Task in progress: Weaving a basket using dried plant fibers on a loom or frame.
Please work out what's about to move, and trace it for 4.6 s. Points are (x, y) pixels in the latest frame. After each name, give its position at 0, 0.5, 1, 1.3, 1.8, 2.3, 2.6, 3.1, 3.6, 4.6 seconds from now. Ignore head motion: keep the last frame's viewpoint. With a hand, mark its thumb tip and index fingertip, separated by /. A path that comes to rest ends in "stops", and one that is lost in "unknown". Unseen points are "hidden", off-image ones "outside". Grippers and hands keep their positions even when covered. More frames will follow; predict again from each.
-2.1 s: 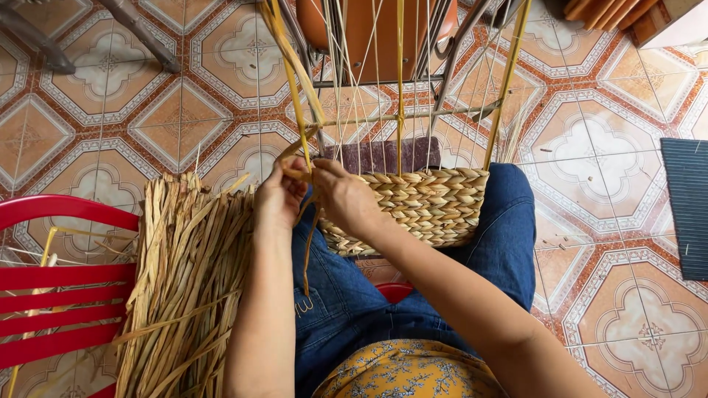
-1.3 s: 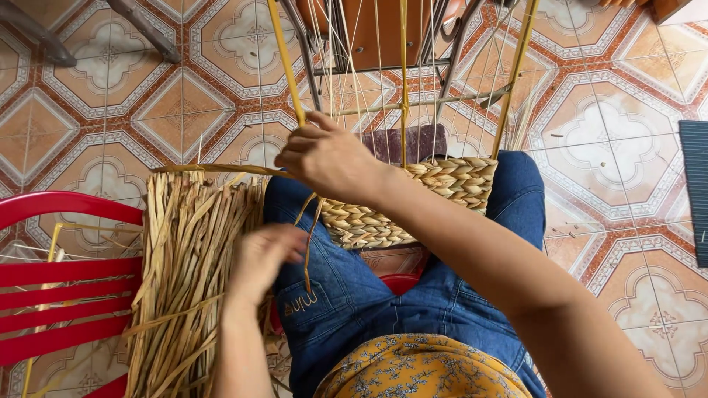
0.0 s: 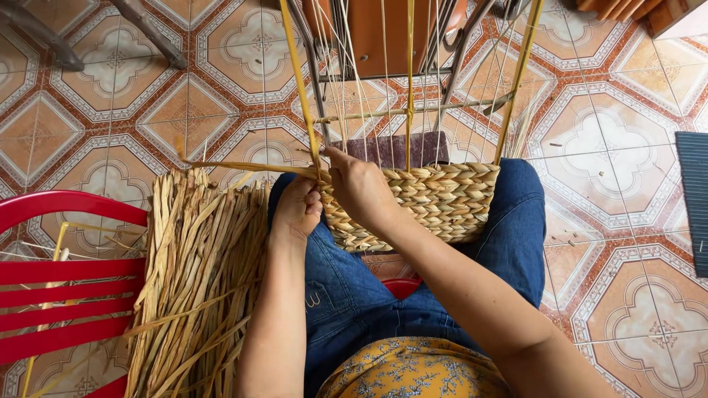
wide dried fiber strand: (249, 167) (270, 145) (242, 187) (261, 251) (400, 220) (459, 219) (447, 171) (396, 193) (439, 190) (471, 219)
thin dried fiber strand: (315, 177) (337, 133) (334, 124) (357, 196) (340, 220) (337, 201) (341, 180) (352, 203) (357, 205) (374, 142)
left hand: (314, 174)/(317, 170) (308, 161)/(327, 168) (304, 176)/(313, 171) (321, 185)/(318, 172) (327, 166)/(324, 166) (321, 165)/(322, 165) (326, 159)/(331, 162) (339, 157)/(345, 157) (332, 159)/(341, 159) (345, 172)/(349, 159)
right hand: (334, 163)/(329, 147) (327, 165)/(337, 144) (353, 179)/(352, 146) (369, 214)/(364, 206) (379, 247)/(364, 239) (357, 155)/(353, 159) (360, 175)/(349, 168) (382, 186)/(393, 180) (386, 185)/(405, 176) (348, 157)/(352, 151)

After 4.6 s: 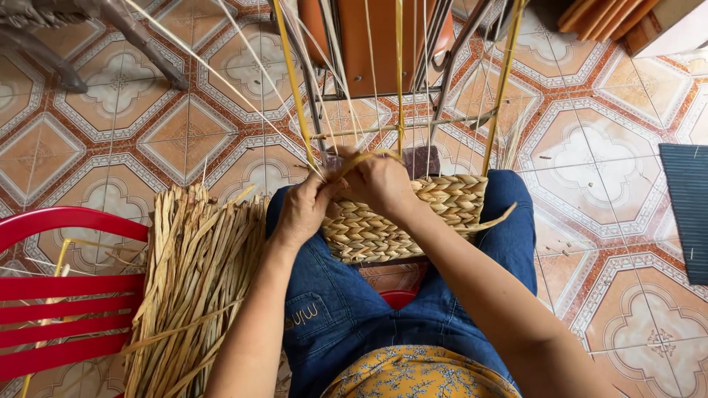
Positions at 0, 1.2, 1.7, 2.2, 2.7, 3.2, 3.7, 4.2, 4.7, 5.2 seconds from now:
wide dried fiber strand: (456, 228) (432, 248) (433, 247) (399, 223) (399, 223) (399, 223) (399, 223) (399, 223) (399, 223) (414, 240)
thin dried fiber strand: (363, 157) (361, 169) (352, 178) (368, 188) (368, 173) (368, 173) (368, 173) (368, 173) hidden hidden
long dried fiber strand with brown tip: hidden hidden hidden hidden hidden (208, 273) (271, 271) (368, 235) (463, 200) (461, 196)
left hand: (336, 186)/(339, 174) (343, 185)/(343, 183) (342, 191)/(344, 185) (317, 175)/(314, 166) (281, 179)/(283, 172) (231, 222)/(226, 223) (363, 205)/(369, 204) (342, 177)/(336, 168) (337, 187)/(332, 183) (341, 180)/(336, 175)
right hand: (339, 172)/(342, 166) (355, 205)/(352, 180) (342, 197)/(342, 171) (395, 184)/(392, 188) (457, 199)/(441, 200) (434, 211)/(431, 209) (381, 202)/(370, 192) unknown

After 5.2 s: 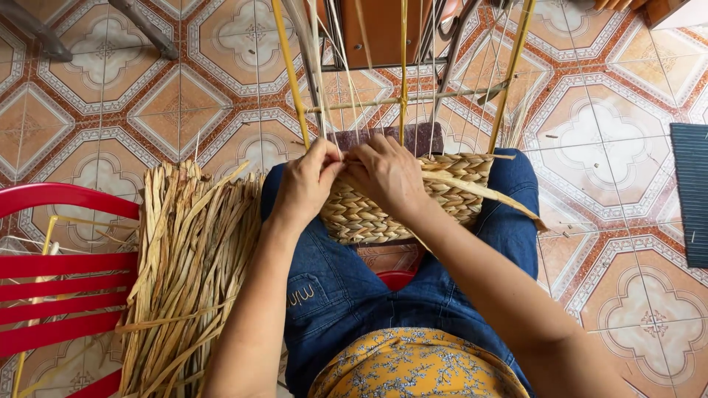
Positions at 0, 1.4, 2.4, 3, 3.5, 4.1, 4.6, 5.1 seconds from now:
wide dried fiber strand: (415, 232) (435, 158) (449, 165) (454, 203) (414, 231) (421, 239) (392, 193) (392, 163)
long dried fiber strand with brown tip: (465, 186) (419, 220) (469, 206) (454, 164) (468, 159) (479, 183) (471, 174) (485, 186)
left hand: (340, 166)/(335, 161) (357, 165)/(360, 162) (360, 162)/(366, 153) (364, 169)/(361, 167) (370, 162)/(372, 163) (376, 162)/(377, 160) (378, 165)/(368, 151) (377, 165)/(379, 168)
right hand: (343, 175)/(357, 161) (388, 170)/(389, 151) (387, 174)/(396, 169) (385, 167)/(393, 155) (430, 157)/(401, 155) (389, 173)/(394, 161) (386, 201)/(398, 191) (391, 154)/(401, 160)

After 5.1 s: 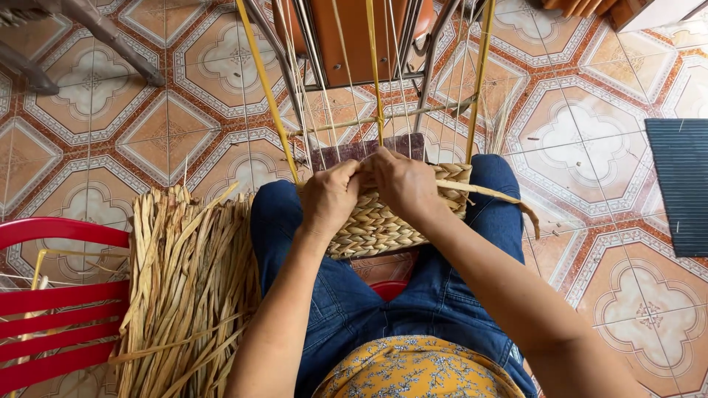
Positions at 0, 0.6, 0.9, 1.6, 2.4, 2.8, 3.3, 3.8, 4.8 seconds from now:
wide dried fiber strand: (371, 171) (415, 133) (423, 169) (443, 158) (448, 165) (454, 161) (405, 229) (415, 242) (408, 231)
long dried fiber strand with brown tip: (465, 187) (462, 191) (466, 207) (431, 213) (469, 213) (459, 121) (445, 132) (435, 117) (333, 143)
left hand: (359, 174)/(361, 176) (359, 168)/(359, 173) (353, 167)/(354, 166) (369, 167)/(372, 169) (372, 181)/(379, 172) (372, 165)/(368, 171) (378, 179)/(370, 183) (369, 163)/(369, 164) (368, 161)/(371, 159)
right hand: (371, 162)/(382, 167) (388, 174)/(382, 163) (374, 161)/(374, 159) (402, 174)/(407, 160) (388, 189)/(386, 178) (400, 183)/(399, 170) (395, 162)/(387, 157) (392, 160)/(389, 149) (421, 171)/(422, 169)

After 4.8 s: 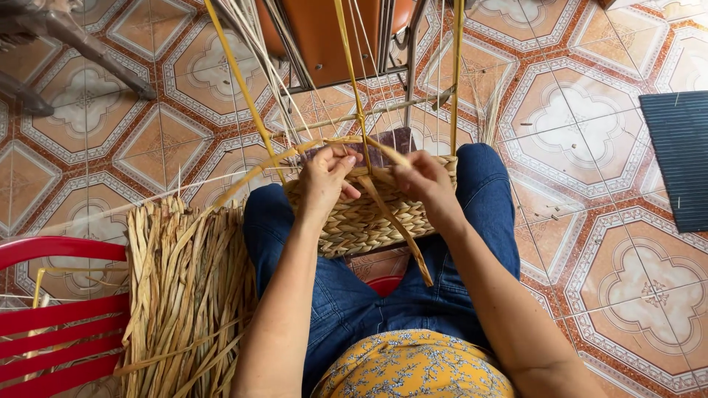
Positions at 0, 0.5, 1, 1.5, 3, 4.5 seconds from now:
wide dried fiber strand: (398, 227) (398, 227) (398, 227) (402, 220) (415, 161) (409, 177)
long dried fiber strand with brown tip: (315, 144) (372, 152) (442, 149) (450, 172) (414, 185) (426, 129)
left hand: (351, 159)/(355, 156) (349, 164)/(341, 147) (345, 191)/(346, 178) (360, 179)/(380, 161) (374, 155)/(377, 155) (382, 164)/(382, 151)
right hand: (405, 164)/(405, 162) (409, 182)/(410, 184) (483, 156)/(477, 158) (404, 227)/(403, 218) (425, 164)/(433, 156) (396, 154)/(395, 133)

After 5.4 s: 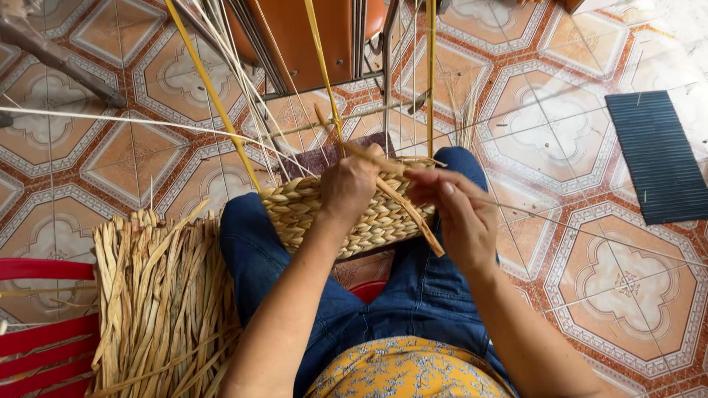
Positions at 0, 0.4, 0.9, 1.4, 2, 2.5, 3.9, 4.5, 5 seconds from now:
wide dried fiber strand: (412, 212) (407, 210) (409, 207) (414, 162) (443, 188) (416, 182) (427, 198) (423, 200) (414, 181)
long dried fiber strand with brown tip: (376, 160) (368, 151) (442, 158) (415, 174) (413, 140) (413, 161) (483, 112) (427, 144) (433, 161)
left hand: (374, 157)/(376, 159) (379, 161)/(376, 164) (366, 169)/(358, 153) (390, 172)/(385, 171) (377, 160)/(378, 162) (382, 157)/(386, 153) (390, 161)/(390, 157) (401, 157)/(408, 154) (394, 158)/(390, 142)
right hand: (450, 174)/(423, 165) (405, 168)/(412, 162) (506, 169)/(465, 186) (425, 164)/(422, 155) (393, 161)/(393, 158) (426, 163)/(439, 159) (422, 136)/(420, 131) (416, 169)/(427, 150) (435, 174)/(446, 170)

